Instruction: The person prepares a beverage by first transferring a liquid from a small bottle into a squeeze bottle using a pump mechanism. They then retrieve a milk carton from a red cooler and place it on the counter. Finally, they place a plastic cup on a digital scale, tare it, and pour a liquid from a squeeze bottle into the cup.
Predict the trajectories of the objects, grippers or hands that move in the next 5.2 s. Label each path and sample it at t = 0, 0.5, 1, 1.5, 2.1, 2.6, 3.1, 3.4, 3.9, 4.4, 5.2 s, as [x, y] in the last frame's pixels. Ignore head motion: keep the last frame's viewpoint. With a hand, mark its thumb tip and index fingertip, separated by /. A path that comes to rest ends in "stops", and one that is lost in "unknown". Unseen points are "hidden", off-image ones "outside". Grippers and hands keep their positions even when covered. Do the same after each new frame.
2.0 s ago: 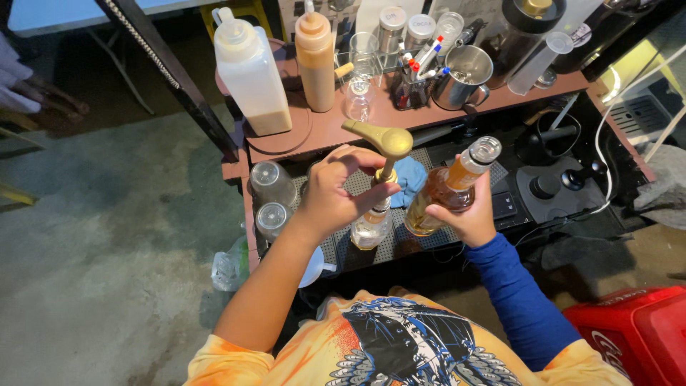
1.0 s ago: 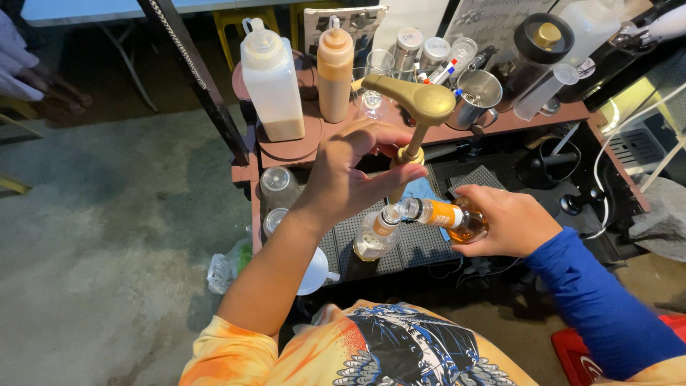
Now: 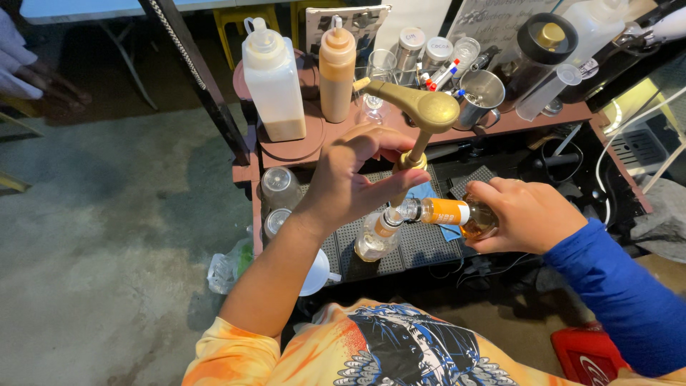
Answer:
gold syrup pump: [431, 114] [431, 116] [433, 117] [435, 117] [432, 120] [432, 122] [434, 124] [434, 128] [412, 137] [403, 184] [388, 174]
amber syrup bottle with orange label: [469, 216] [471, 215] [472, 214] [473, 214] [472, 214] [471, 215] [470, 216] [464, 222] [460, 223] [490, 212] [442, 225]
left hand: [424, 180]/[411, 148] [424, 182]/[410, 149] [424, 183]/[407, 150] [425, 183]/[410, 150] [424, 185]/[412, 153] [423, 187]/[411, 154] [425, 190]/[413, 157] [425, 189]/[413, 158] [416, 191]/[403, 163] [411, 212]/[397, 195] [408, 200]/[389, 192]
right hand: [469, 245]/[469, 191] [474, 245]/[470, 188] [476, 244]/[473, 189] [477, 244]/[473, 190] [476, 244]/[473, 191] [477, 245]/[471, 190] [473, 247]/[470, 193] [460, 247]/[463, 199] [456, 252]/[461, 199] [477, 236]/[501, 170] [430, 243]/[441, 200]

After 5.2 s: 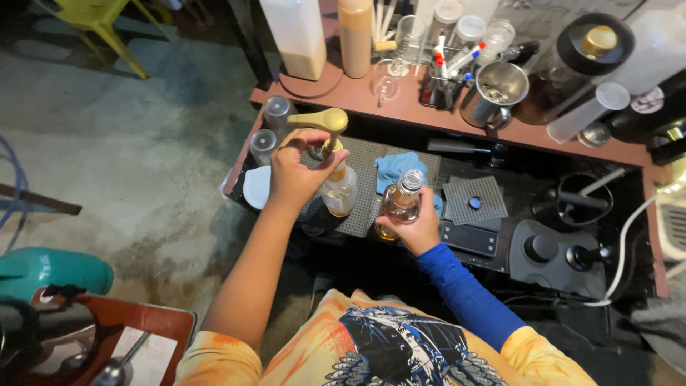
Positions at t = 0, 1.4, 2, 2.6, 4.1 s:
amber syrup bottle with orange label: [398, 209] [397, 204] [397, 204] [397, 204] [402, 193]
left hand: [344, 155]/[326, 140] [334, 157]/[320, 132] [333, 160]/[315, 134] [337, 164]/[319, 138] [430, 186]/[419, 155]
right hand: [379, 222]/[410, 187] [407, 228]/[436, 178] [410, 222]/[433, 172] [454, 182]/[454, 172] [392, 167]/[413, 168]

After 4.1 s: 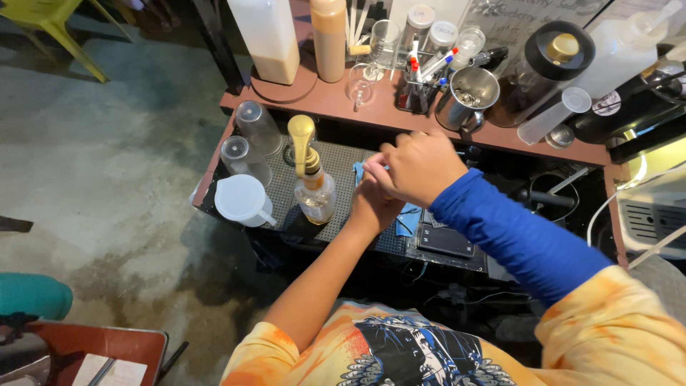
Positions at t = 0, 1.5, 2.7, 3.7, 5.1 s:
gold syrup pump: [302, 132] [302, 132] hidden hidden [298, 111]
amber syrup bottle with orange label: [384, 197] [335, 366] [353, 281] [370, 260] hidden
left hand: [412, 191]/[400, 159] [368, 325]/[340, 270] [318, 353]/[278, 319] [333, 315]/[306, 295] [324, 171]/[314, 144]
right hand: [374, 172]/[395, 172] [331, 327]/[352, 317] [352, 278]/[363, 273] [362, 255]/[373, 246] [307, 154]/[306, 130]

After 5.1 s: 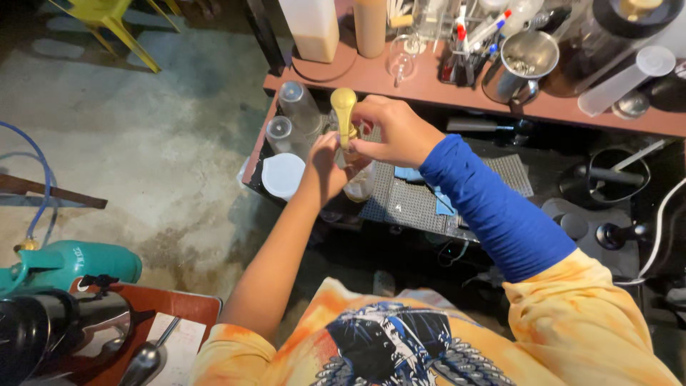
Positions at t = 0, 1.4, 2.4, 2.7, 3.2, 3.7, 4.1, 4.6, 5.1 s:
gold syrup pump: [343, 105] [335, 91] [342, 105] [332, 101] [339, 100] [529, 227] outside outside outside
clear, nearly empty syrup bottle: [358, 177] [341, 168] [341, 170] [342, 174] [342, 170] [446, 244] outside outside outside
left hand: [367, 162]/[357, 136] [348, 157]/[334, 134] [347, 154]/[334, 138] [352, 162]/[332, 137] [348, 159]/[341, 136] [457, 252]/[463, 218] outside outside outside
right hand: [353, 148]/[351, 124] [337, 148]/[334, 108] [338, 144]/[350, 115] [333, 140]/[338, 117] [336, 140]/[352, 130] [461, 244]/[490, 225] outside outside outside

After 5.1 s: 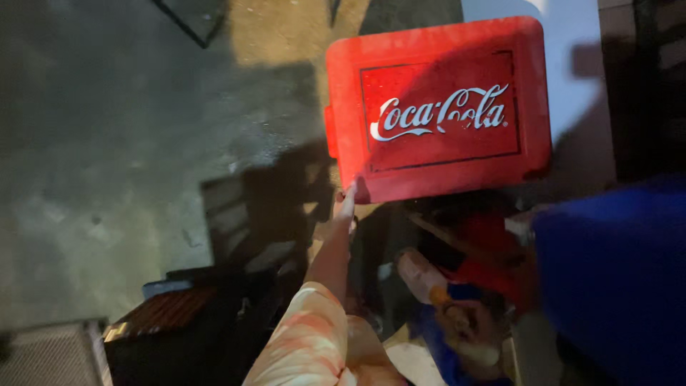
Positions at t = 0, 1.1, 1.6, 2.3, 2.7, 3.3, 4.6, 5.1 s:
gold syrup pump: [479, 350] [472, 207] [474, 146] hidden hidden hidden hidden hidden
clear, nearly empty syrup bottle: [424, 280] [415, 160] [445, 128] hidden hidden hidden hidden hidden
red Coca-Cola cooler lid: [439, 109] [475, 55] [492, 55] [472, 70] [456, 74] [480, 58] [396, 88] [396, 88]
white milk carton: hidden hidden hidden hidden hidden [423, 149] [394, 213] outside
left hand: [358, 171]/[353, 185] [309, 63]/[297, 60] [318, 52]/[307, 50] [295, 42]/[287, 42] outside/[268, 0] [303, 50]/[296, 64] [345, 198]/[327, 186] outside
right hand: [453, 319]/[450, 304] [438, 189]/[453, 187] [445, 130]/[461, 124] [424, 106]/[438, 92] [418, 116]/[431, 99] [419, 166]/[435, 141] [397, 237]/[403, 187] outside

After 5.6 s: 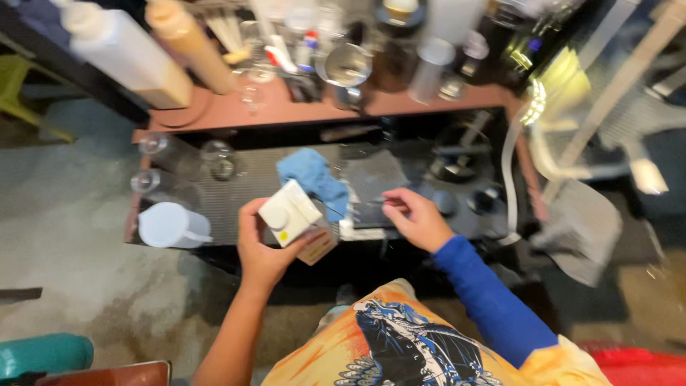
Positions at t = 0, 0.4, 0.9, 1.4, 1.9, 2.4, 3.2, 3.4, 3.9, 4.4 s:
white milk carton: [294, 217] [229, 180] [230, 200] [235, 194] [238, 187] [233, 180] [231, 187] [229, 182] [211, 183] [231, 181]
blue cleaning cloth: [314, 180] [304, 167] [197, 156] [230, 168] [307, 200] [262, 169] [292, 199] [253, 168] [231, 182] [273, 188]
left hand: [310, 235]/[270, 201] [252, 189]/[208, 175] [257, 198]/[212, 186] [257, 203]/[212, 187] [238, 206]/[235, 164] [243, 195]/[219, 171] [236, 202]/[216, 166] [236, 200]/[214, 171] [225, 214]/[210, 168] [244, 202]/[213, 172]
right hand: [387, 209]/[387, 195] [313, 180]/[309, 162] [201, 184]/[201, 155] [254, 184]/[250, 166] [327, 177]/[310, 171] [264, 174]/[262, 163] [286, 204]/[287, 192] [258, 204]/[253, 189] [239, 211]/[226, 190] [273, 212]/[270, 194]

